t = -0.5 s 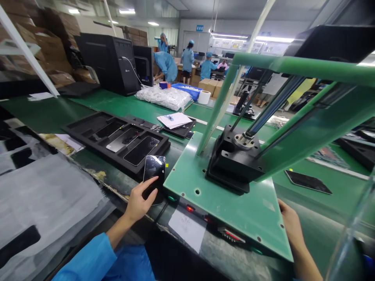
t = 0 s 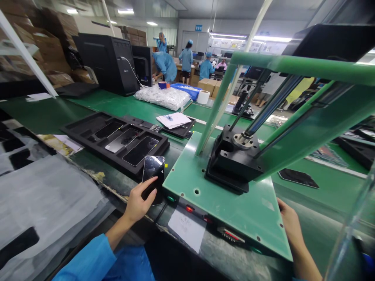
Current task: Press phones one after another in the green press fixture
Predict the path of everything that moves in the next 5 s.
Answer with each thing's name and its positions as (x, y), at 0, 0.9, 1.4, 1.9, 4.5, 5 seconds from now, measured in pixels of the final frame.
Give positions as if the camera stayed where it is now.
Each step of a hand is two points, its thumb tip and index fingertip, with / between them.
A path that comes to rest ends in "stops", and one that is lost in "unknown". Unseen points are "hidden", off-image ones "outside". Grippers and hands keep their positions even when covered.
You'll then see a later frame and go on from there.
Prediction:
black phone with yellow tab: (153, 176) (153, 177) (153, 177) (153, 171) (76, 197) (72, 204)
left hand: (155, 189)/(157, 178) (156, 189)/(157, 178) (156, 188)/(156, 178) (154, 183)/(154, 174) (79, 198)/(74, 190) (88, 204)/(85, 199)

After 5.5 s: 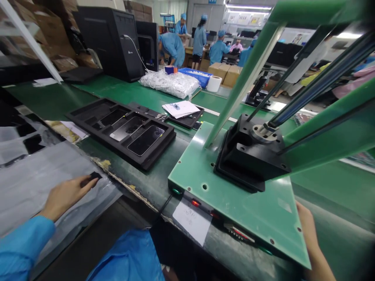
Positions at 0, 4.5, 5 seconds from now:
black phone with yellow tab: (84, 183) (73, 192) (73, 192)
black phone with yellow tab: hidden (309, 206) (300, 214)
left hand: (95, 181)/(93, 180) (233, 203)/(239, 175) (254, 176)/(251, 164)
right hand: (282, 205)/(276, 200) (303, 207)/(303, 211) unknown

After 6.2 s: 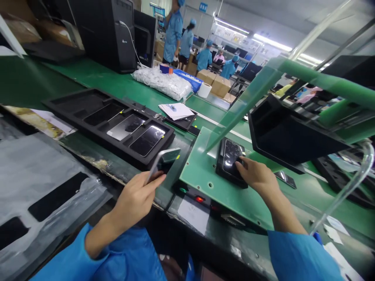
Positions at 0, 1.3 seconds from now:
black phone with yellow tab: (162, 165) (178, 156)
left hand: (152, 183)/(166, 177) (179, 186)/(188, 162)
right hand: (236, 162)/(237, 159) (245, 202)/(244, 181)

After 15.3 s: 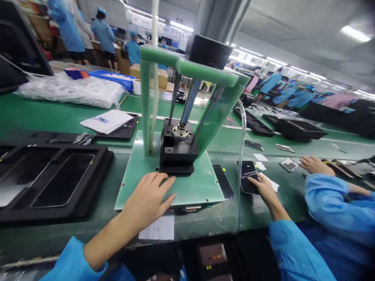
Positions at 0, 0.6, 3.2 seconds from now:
black phone with yellow tab: (223, 181) (221, 179) (176, 155)
left hand: (173, 193)/(175, 179) (170, 191)/(171, 184) (99, 240)/(105, 210)
right hand: (250, 176)/(249, 173) (221, 180)/(224, 171) (178, 154)/(180, 151)

